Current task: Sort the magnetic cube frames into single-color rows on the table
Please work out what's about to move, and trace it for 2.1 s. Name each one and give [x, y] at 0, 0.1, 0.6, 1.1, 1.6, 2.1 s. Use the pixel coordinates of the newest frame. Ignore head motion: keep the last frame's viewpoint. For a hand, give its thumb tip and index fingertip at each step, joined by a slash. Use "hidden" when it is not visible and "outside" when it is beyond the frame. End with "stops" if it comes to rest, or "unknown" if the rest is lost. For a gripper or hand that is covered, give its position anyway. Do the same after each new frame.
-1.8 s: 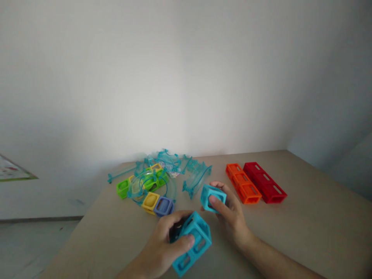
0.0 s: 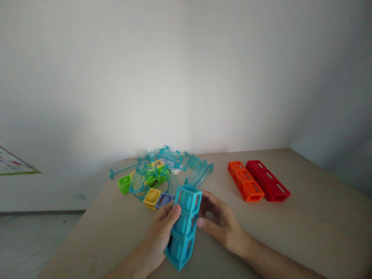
light blue cube frame: [189, 200] [187, 199] [192, 202] [190, 201] [192, 203] [211, 185]
light blue two-cube row: [182, 239] [182, 237] [185, 241] [184, 239] [187, 247] [219, 219]
orange cube row: [245, 181] [245, 181] [245, 181] [247, 184] [255, 189] [255, 189]
red cube row: [268, 181] [268, 181] [268, 181] [274, 179] [283, 190] [283, 190]
left hand: [181, 204]/[187, 213] [182, 205]/[188, 208] [184, 209]/[192, 208] [184, 207]/[191, 207] [184, 207]/[190, 215] [187, 224]/[199, 206]
right hand: [197, 222]/[193, 195] [195, 230]/[191, 205] [232, 171]/[228, 167] [242, 175]/[238, 170] [234, 179]/[236, 162] [213, 202]/[219, 176]

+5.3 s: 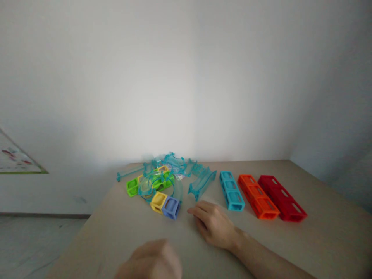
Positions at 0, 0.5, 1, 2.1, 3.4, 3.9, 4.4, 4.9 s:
clear teal curved track piece: hidden hidden hidden [155, 183] [155, 192] [161, 189] [157, 189] [156, 190]
clear teal curved track piece: [178, 188] [178, 188] [178, 188] [178, 188] [177, 188] [170, 187] stops
right hand: [199, 218]/[188, 214] [198, 221]/[188, 218] [198, 219]/[189, 217] [202, 205]/[193, 197] [187, 208]/[183, 195] [177, 192]/[175, 188] [178, 190]/[178, 190] [174, 196]/[175, 191]

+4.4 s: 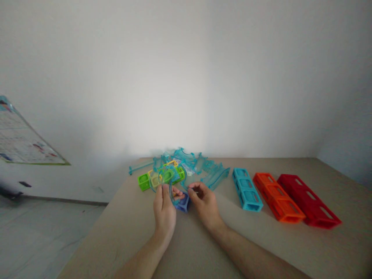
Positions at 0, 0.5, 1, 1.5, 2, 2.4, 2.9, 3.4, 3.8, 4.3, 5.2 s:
clear teal curved track piece: [168, 186] [167, 186] [167, 184] [190, 209] [202, 214] [203, 215] [203, 210] [205, 211] [205, 213] stops
clear teal curved track piece: [180, 183] [180, 183] [185, 181] [200, 199] [213, 201] [226, 211] [215, 210] [213, 211] [212, 213] stops
left hand: [169, 183]/[175, 191] [167, 182]/[175, 190] [170, 182]/[173, 188] [196, 199]/[198, 197] [205, 212]/[210, 203] [213, 227]/[209, 198] [216, 228]/[206, 192] [210, 220]/[204, 196] [207, 219]/[201, 194] [206, 215]/[199, 192] [202, 209]/[201, 197]
right hand: [189, 188]/[188, 187] [186, 193]/[186, 188] [196, 189]/[194, 188] [214, 228]/[209, 228] [212, 212]/[221, 205] [217, 212]/[220, 215] [216, 220]/[209, 212] [212, 225]/[206, 206] [208, 229]/[205, 206] [204, 232]/[201, 198] [204, 242]/[206, 198]

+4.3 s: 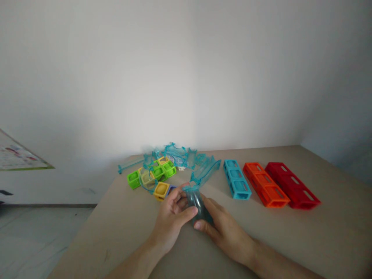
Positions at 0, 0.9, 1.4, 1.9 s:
clear teal curved track piece: [194, 207] [194, 209] [187, 205] [185, 206]
clear teal curved track piece: [202, 206] [201, 208] [192, 201] [190, 203]
left hand: [196, 207]/[189, 186] [191, 203]/[191, 191] [178, 189]/[178, 184] [173, 191]/[178, 182]
right hand: [195, 224]/[192, 191] [195, 234]/[196, 191] [197, 233]/[196, 195] [198, 236]/[199, 195]

